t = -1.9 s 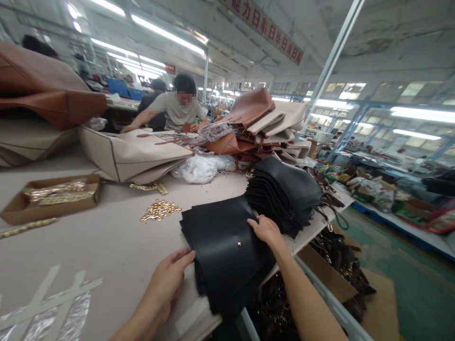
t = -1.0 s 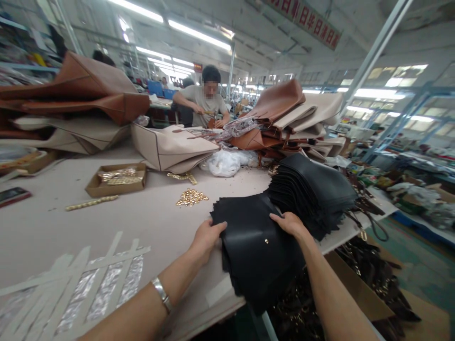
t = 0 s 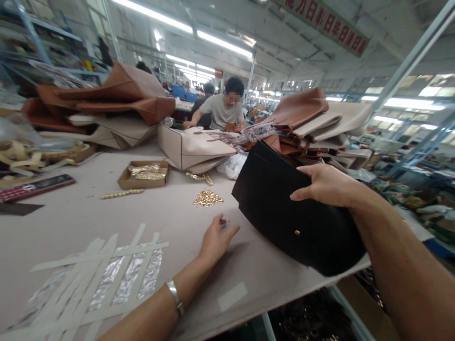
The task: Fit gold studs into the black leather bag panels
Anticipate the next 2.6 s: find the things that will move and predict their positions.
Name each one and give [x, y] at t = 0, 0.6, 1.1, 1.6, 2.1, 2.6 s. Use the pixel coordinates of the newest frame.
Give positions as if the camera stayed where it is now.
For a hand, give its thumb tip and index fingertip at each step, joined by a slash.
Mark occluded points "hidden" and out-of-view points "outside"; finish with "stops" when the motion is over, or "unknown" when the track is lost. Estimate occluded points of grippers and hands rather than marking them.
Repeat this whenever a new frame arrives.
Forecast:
stack of studded black leather panels: [295, 210] [268, 214] [269, 217] [266, 209] [269, 200] [268, 209]
left hand: [239, 223]/[226, 213] [238, 215]/[236, 204] [238, 210]/[237, 207] [235, 204]/[233, 200] [238, 199]/[234, 192] [237, 209]/[235, 201]
right hand: [292, 197]/[289, 186] [282, 203]/[282, 196] [303, 210]/[302, 202] [311, 244]/[304, 225] [311, 219]/[315, 204] [306, 221]/[311, 212]

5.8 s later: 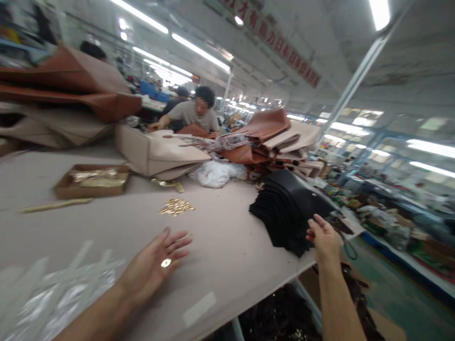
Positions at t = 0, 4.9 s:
right hand: [309, 219]/[315, 216] [96, 291]/[111, 281]

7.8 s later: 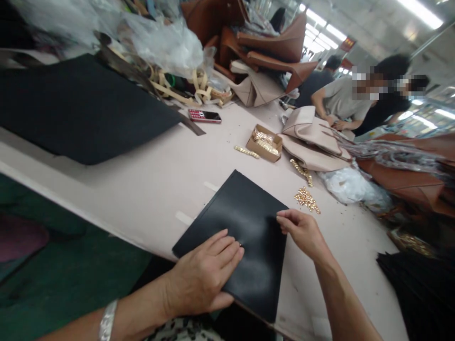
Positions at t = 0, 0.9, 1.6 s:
right hand: [279, 217]/[277, 217] [244, 245]/[242, 251] [240, 248]/[246, 246]

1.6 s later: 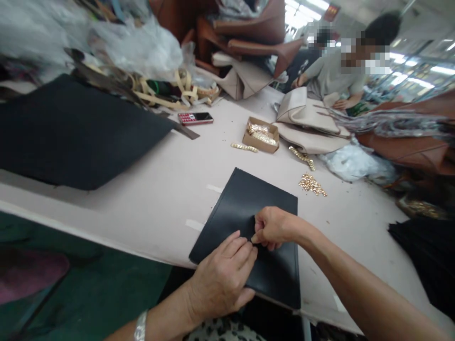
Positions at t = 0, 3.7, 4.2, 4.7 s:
left hand: [254, 290]/[259, 252] [101, 205]/[98, 204] [91, 223]/[86, 214] outside

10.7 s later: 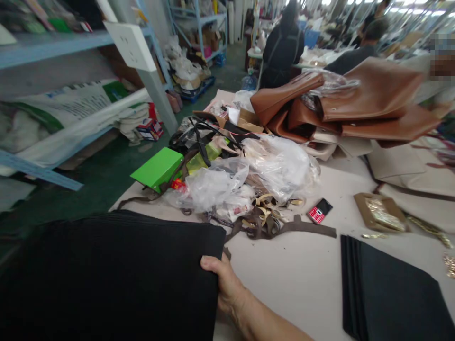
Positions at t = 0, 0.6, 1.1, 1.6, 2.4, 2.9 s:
thick stack of black leather panels: [117, 279] [209, 304] [240, 290] [238, 293] [257, 286] [256, 293]
right hand: [203, 263]/[202, 244] [289, 277]/[272, 261] [289, 259]/[281, 248] [305, 255]/[307, 234] unknown

